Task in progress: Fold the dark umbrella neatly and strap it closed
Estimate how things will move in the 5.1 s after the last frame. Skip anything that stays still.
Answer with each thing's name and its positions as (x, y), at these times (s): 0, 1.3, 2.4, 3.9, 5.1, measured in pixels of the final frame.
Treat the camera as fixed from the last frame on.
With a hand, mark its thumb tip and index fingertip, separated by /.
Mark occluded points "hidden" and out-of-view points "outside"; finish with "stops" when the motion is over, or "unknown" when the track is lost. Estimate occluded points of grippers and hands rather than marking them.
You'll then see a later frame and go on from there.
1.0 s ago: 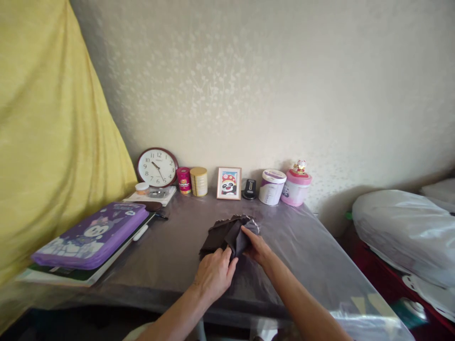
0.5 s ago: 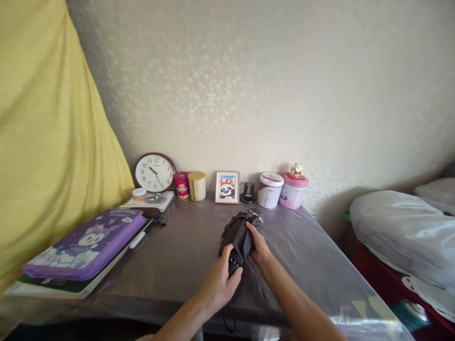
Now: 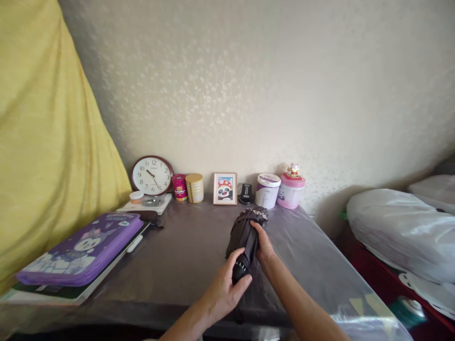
dark folding umbrella: (245, 242) (246, 241) (242, 250) (226, 247) (216, 246)
left hand: (246, 275)/(246, 251) (238, 280)/(245, 253) (241, 253)/(244, 265) (236, 253)/(232, 246) (220, 245)/(221, 246)

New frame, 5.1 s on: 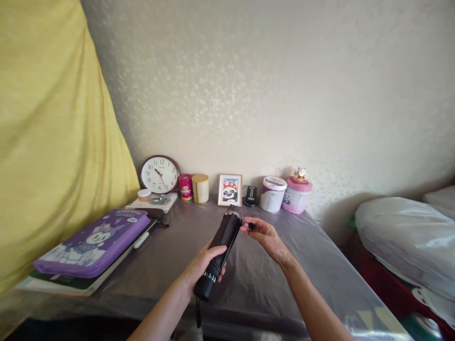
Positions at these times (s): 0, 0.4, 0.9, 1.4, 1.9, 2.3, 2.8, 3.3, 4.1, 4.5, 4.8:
dark folding umbrella: (222, 247) (223, 249) (216, 240) (229, 251) (232, 255) (235, 259) (236, 261) (236, 265) (236, 268) (235, 268) (233, 259)
left hand: (225, 246)/(226, 247) (227, 249)/(227, 250) (216, 237)/(217, 249) (229, 263)/(227, 236) (221, 273)/(226, 246) (221, 275)/(229, 250) (222, 279)/(234, 254) (218, 278)/(234, 256) (218, 278)/(236, 259) (222, 281)/(231, 261) (230, 279)/(229, 268)
right hand: (248, 233)/(246, 220) (253, 224)/(248, 220) (259, 229)/(254, 229) (248, 232)/(243, 232) (245, 241)/(240, 243) (247, 245)/(244, 248) (250, 252)/(248, 246) (255, 255)/(252, 248) (254, 275)/(248, 260) (252, 276)/(246, 260) (252, 249)/(242, 240)

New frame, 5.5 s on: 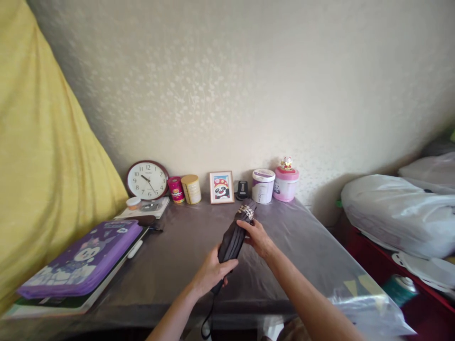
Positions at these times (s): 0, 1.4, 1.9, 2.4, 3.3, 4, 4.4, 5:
dark folding umbrella: (232, 242) (232, 231) (229, 226) (227, 225) (228, 231) (240, 231) (225, 231) (233, 231)
left hand: (237, 259)/(232, 249) (233, 248)/(224, 228) (227, 244)/(221, 225) (227, 243)/(219, 223) (231, 247)/(226, 246) (231, 264)/(224, 269) (193, 253)/(196, 247) (209, 232)/(204, 228)
right hand: (238, 221)/(240, 219) (244, 209)/(246, 209) (241, 209)/(244, 213) (241, 209)/(244, 217) (244, 207)/(240, 210) (261, 202)/(254, 206) (272, 210)/(272, 209) (279, 216)/(279, 214)

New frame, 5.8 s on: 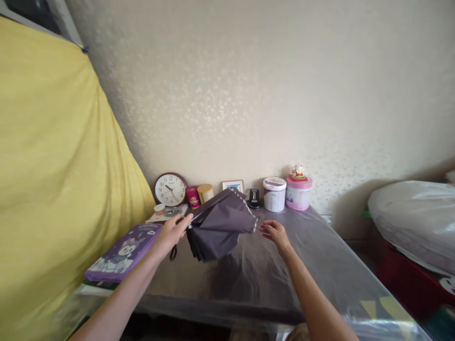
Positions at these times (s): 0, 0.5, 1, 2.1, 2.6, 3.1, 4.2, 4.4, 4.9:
dark folding umbrella: (220, 225) (220, 205) (233, 231) (222, 267) (238, 238) (239, 250) (273, 252) (263, 256) (247, 265)
left hand: (194, 216)/(189, 224) (189, 209)/(186, 220) (205, 229)/(201, 230) (205, 273)/(197, 285) (201, 254)/(201, 255) (207, 256)/(205, 257) (239, 282)/(242, 252) (236, 280)/(240, 268) (221, 269)/(220, 277)
right hand: (263, 226)/(264, 224) (240, 244)/(238, 235) (257, 227)/(256, 231) (252, 239)/(252, 241) (265, 234)/(265, 235) (264, 223)/(262, 227) (302, 211)/(295, 208) (286, 209)/(282, 208) (259, 226)/(258, 221)

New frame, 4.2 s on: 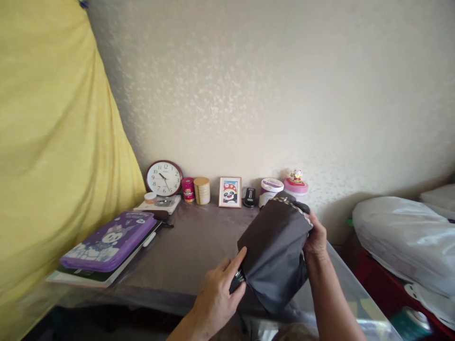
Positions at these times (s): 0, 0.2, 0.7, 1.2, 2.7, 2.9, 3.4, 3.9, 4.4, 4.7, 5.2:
dark folding umbrella: (274, 251) (264, 255) (243, 262) (242, 263) (240, 266) (240, 264) (240, 266) (240, 267) (240, 267) (239, 264) (238, 261)
left hand: (238, 279)/(243, 249) (237, 277)/(239, 265) (217, 265)/(215, 273) (215, 258)/(211, 267) (206, 256)/(208, 250) (211, 252)/(212, 254) (214, 243)/(213, 248) (220, 261)/(220, 254) (218, 246)/(218, 237) (212, 235)/(217, 236) (215, 239)/(217, 238)
right hand: (304, 213)/(297, 211) (289, 210)/(283, 209) (257, 225)/(256, 220) (256, 227)/(254, 223) (254, 230)/(254, 230) (253, 223)/(252, 225) (249, 222)/(248, 223) (256, 227)/(254, 228) (252, 220)/(250, 220) (246, 223)/(247, 217) (246, 217)/(246, 212)

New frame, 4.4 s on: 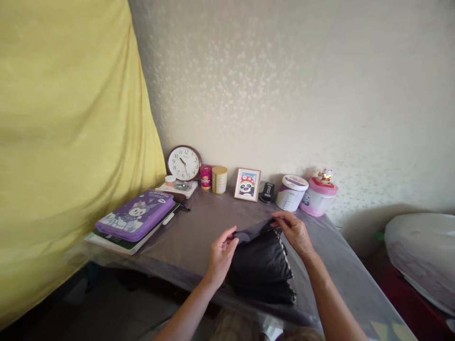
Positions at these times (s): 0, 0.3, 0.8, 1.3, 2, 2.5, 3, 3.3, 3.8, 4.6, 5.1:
dark folding umbrella: (259, 263) (258, 259) (256, 256) (252, 257) (251, 256) (251, 257) (252, 260) (254, 259) (254, 255) stops
left hand: (237, 238)/(237, 228) (232, 226)/(236, 227) (233, 230)/(234, 229) (223, 224)/(222, 222) (236, 238)/(238, 241) (227, 251)/(239, 243) (235, 256)/(241, 239) (242, 238)/(247, 236) (235, 225)/(239, 228) (227, 216)/(229, 224) (226, 218)/(225, 220)
right hand: (275, 218)/(272, 217) (268, 219)/(269, 213) (268, 213)/(268, 208) (263, 236)/(259, 235) (261, 275)/(256, 270) (264, 269)/(259, 263) (266, 243)/(261, 244) (261, 234)/(256, 229) (265, 220)/(268, 212) (267, 227)/(265, 222) (259, 268)/(255, 263)

